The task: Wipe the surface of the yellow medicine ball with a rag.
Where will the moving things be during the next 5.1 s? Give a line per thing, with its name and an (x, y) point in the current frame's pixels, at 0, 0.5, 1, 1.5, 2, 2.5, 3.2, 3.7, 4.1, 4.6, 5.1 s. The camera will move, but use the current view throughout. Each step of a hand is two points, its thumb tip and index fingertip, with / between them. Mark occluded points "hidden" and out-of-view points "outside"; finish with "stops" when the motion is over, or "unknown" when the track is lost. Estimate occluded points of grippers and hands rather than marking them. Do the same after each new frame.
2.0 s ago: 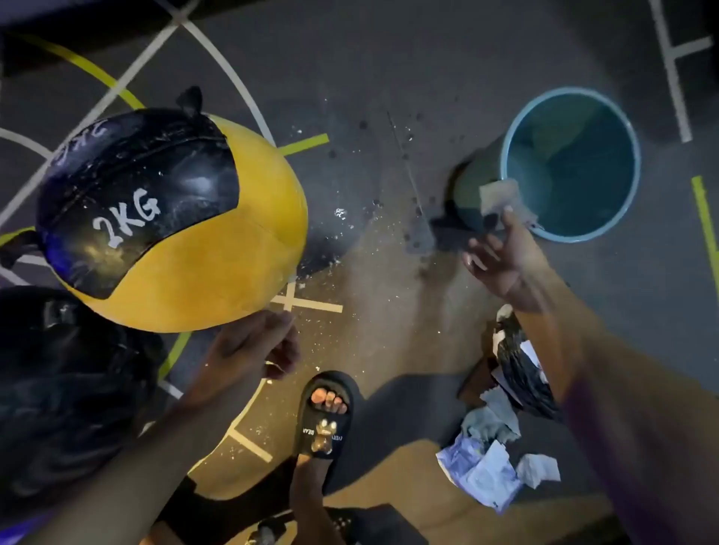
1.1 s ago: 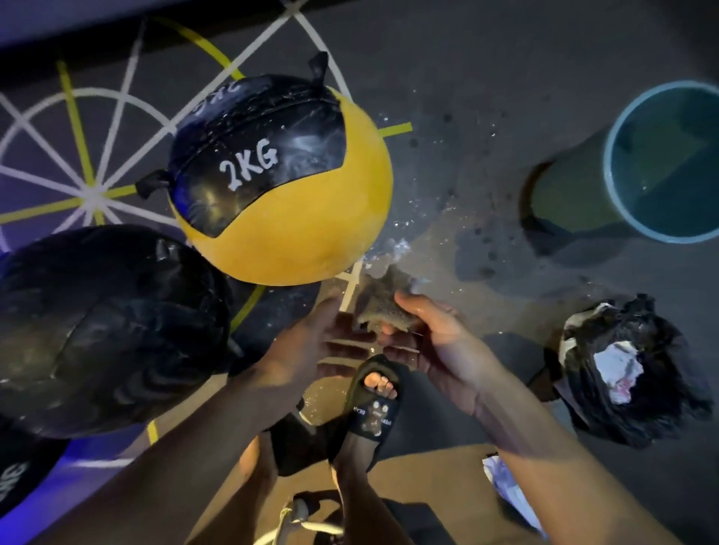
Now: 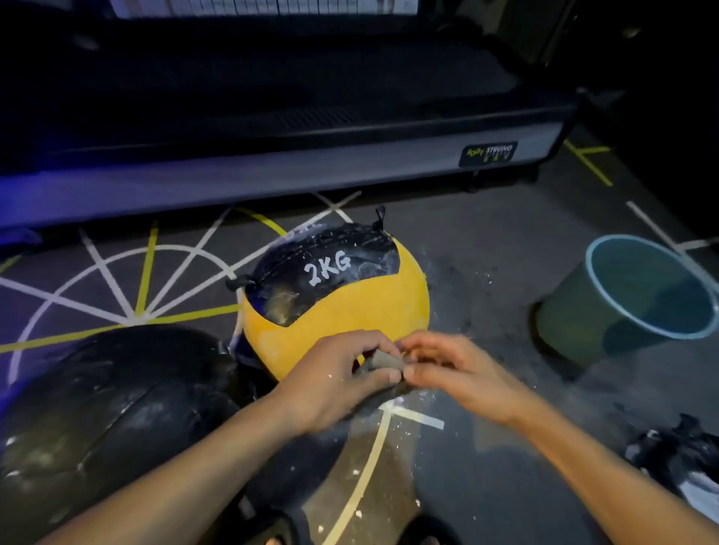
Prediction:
yellow and black 2KG medicine ball: (335, 301) (335, 301) (342, 309) (351, 331) (352, 326) (359, 333) (402, 494) (385, 505) (396, 498) (397, 507) (396, 509)
small gray rag: (384, 363) (432, 479) (412, 346) (445, 368) (427, 297) (429, 305) outside outside outside (529, 443) (510, 494)
left hand: (402, 372)/(402, 367) (217, 450)/(219, 446) (311, 342)/(313, 304) (345, 410)/(353, 362) (265, 329)/(260, 324) (267, 323)/(265, 333) (297, 527)/(293, 536) outside/(297, 512) (333, 536)/(307, 483) outside/(321, 496) outside/(327, 493)
right hand: (400, 365)/(385, 354) (407, 458)/(436, 452) (415, 329)/(432, 345) (455, 359)/(450, 369) (401, 262)/(417, 238) (430, 271)/(434, 287) (544, 506)/(547, 535) outside outside (545, 464)/(552, 462) (540, 537)/(522, 507)

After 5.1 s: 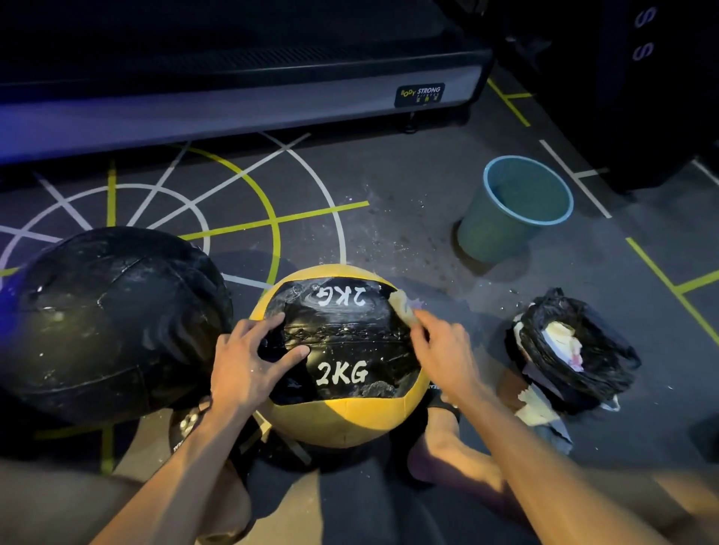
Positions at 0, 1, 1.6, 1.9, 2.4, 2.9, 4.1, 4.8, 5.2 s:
small gray rag: (403, 307) (416, 334) (435, 349) (419, 303) (452, 315) (425, 342) (375, 348) (403, 340) (429, 309)
right hand: (419, 325)/(411, 315) (435, 351)/(426, 353) (450, 358)/(439, 359) (440, 323)/(429, 302) (471, 328)/(466, 307) (435, 355)/(422, 342) (387, 363)/(374, 340) (420, 357)/(409, 340) (454, 289)/(444, 283)

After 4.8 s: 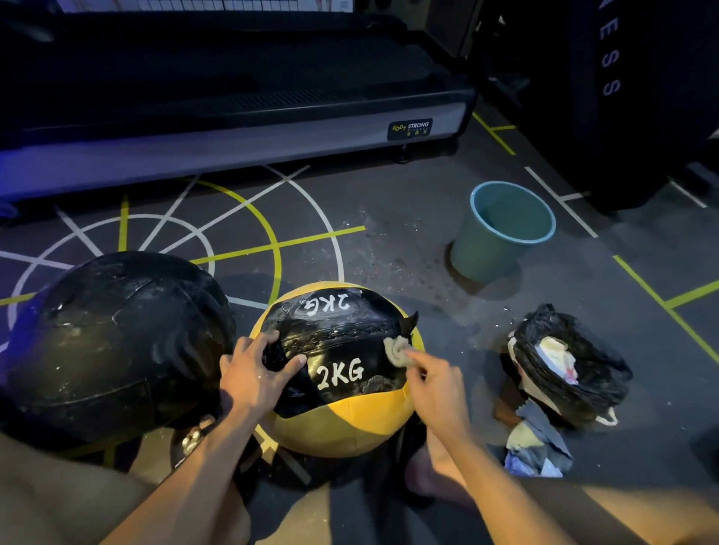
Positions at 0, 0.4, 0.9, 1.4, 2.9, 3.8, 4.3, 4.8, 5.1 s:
small gray rag: (397, 351) (420, 320) (377, 320) (378, 354) (346, 327) (372, 339) (338, 357) (354, 343) (328, 369)
left hand: (304, 356)/(278, 336) (308, 359)/(281, 339) (306, 360)/(280, 343) (311, 362)/(283, 345) (320, 362)/(292, 343) (325, 356)/(309, 343) (302, 356)/(301, 341) (284, 359)/(296, 346) (285, 363)/(301, 347)
right hand: (413, 367)/(402, 351) (441, 301)/(432, 295) (386, 336)/(380, 334) (389, 350)/(389, 355) (350, 341)/(346, 337) (374, 355)/(372, 354) (343, 372)/(338, 369) (356, 364)/(356, 349) (322, 399)/(312, 400)

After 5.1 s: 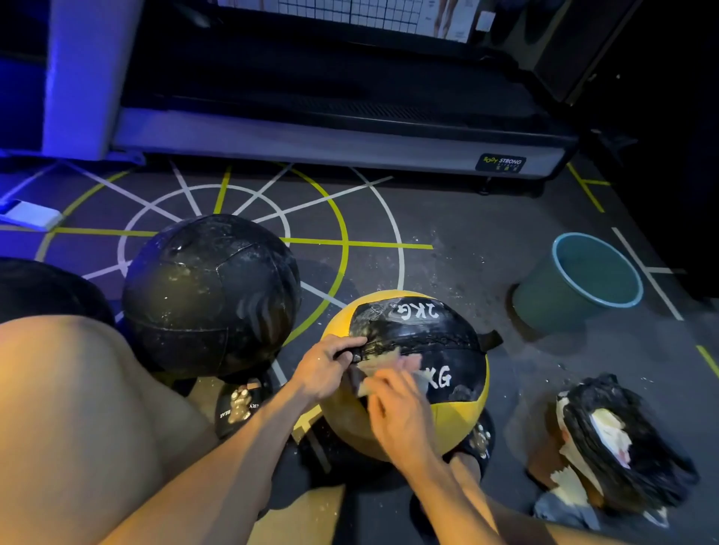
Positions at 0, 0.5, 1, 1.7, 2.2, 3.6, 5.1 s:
small gray rag: (388, 369) (395, 369) (402, 351) (341, 366) (347, 332) (338, 386) (349, 374)
left hand: (348, 351)/(365, 341) (346, 346)/(365, 339) (339, 338)/(336, 334) (326, 369)/(330, 354) (329, 366)/(330, 355) (330, 376)/(327, 367) (332, 386)/(326, 375)
right hand: (376, 394)/(367, 392) (392, 390)/(387, 385) (413, 349)/(410, 357) (352, 386)/(345, 365) (354, 344)/(349, 337) (358, 382)/(343, 379) (356, 404)/(347, 393)

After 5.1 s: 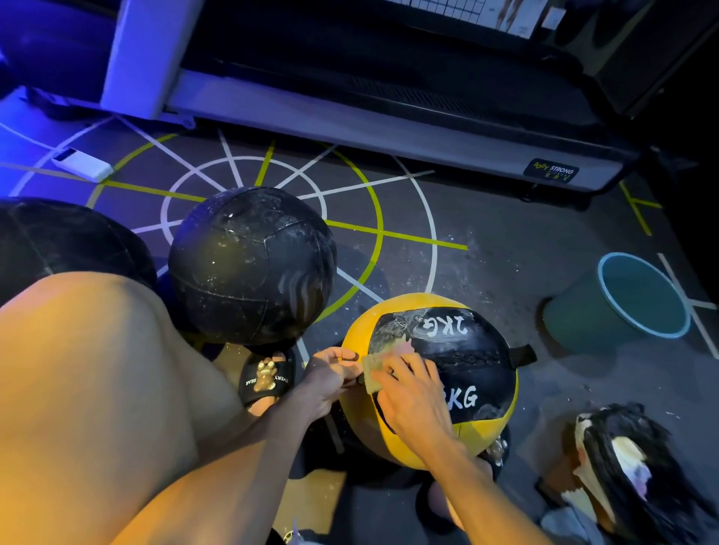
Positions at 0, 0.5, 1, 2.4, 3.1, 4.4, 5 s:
yellow and black 2KG medicine ball: (428, 381) (430, 380) (429, 378) (431, 368) (433, 366) (435, 367) (441, 362)
small gray rag: (382, 363) (389, 361) (390, 364) (488, 364) (391, 356) (406, 382) (537, 346)
left hand: (361, 373)/(357, 361) (360, 369)/(357, 358) (361, 367)/(356, 356) (387, 358)/(387, 347) (379, 364)/(380, 354) (377, 366)/(379, 349) (400, 354)/(408, 330)
right hand: (385, 394)/(378, 381) (391, 384)/(380, 369) (393, 373)/(382, 371) (483, 358)/(491, 350) (399, 378)/(396, 368) (414, 360)/(410, 355) (544, 347)/(541, 344)

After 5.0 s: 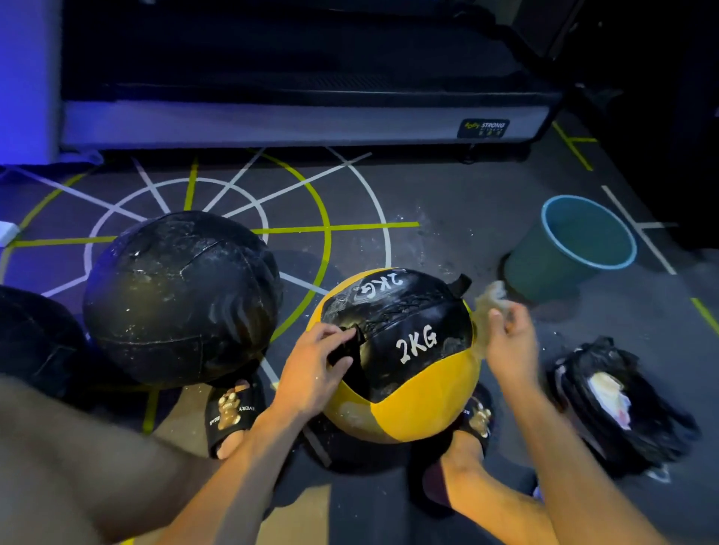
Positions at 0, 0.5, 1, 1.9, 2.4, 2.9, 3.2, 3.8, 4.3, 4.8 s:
small gray rag: (488, 312) (444, 321) (383, 319) (379, 277) (376, 310) (401, 296) (411, 288) (392, 322) (389, 310) (371, 317)
left hand: (351, 356)/(355, 329) (351, 365)/(355, 337) (330, 377)/(334, 344) (363, 390)/(364, 355) (365, 395)/(370, 355) (363, 397)/(370, 357) (360, 395)/(368, 354) (357, 373)/(361, 352) (356, 377)/(362, 363) (351, 381)/(357, 368)
right hand: (493, 312)/(491, 309) (446, 338)/(442, 318) (380, 348)/(359, 330) (394, 286)/(374, 275) (376, 352)/(356, 345) (384, 330)/(367, 318) (404, 314)/(383, 296) (385, 364)/(360, 344) (385, 350)/(361, 335) (377, 356)/(352, 339)

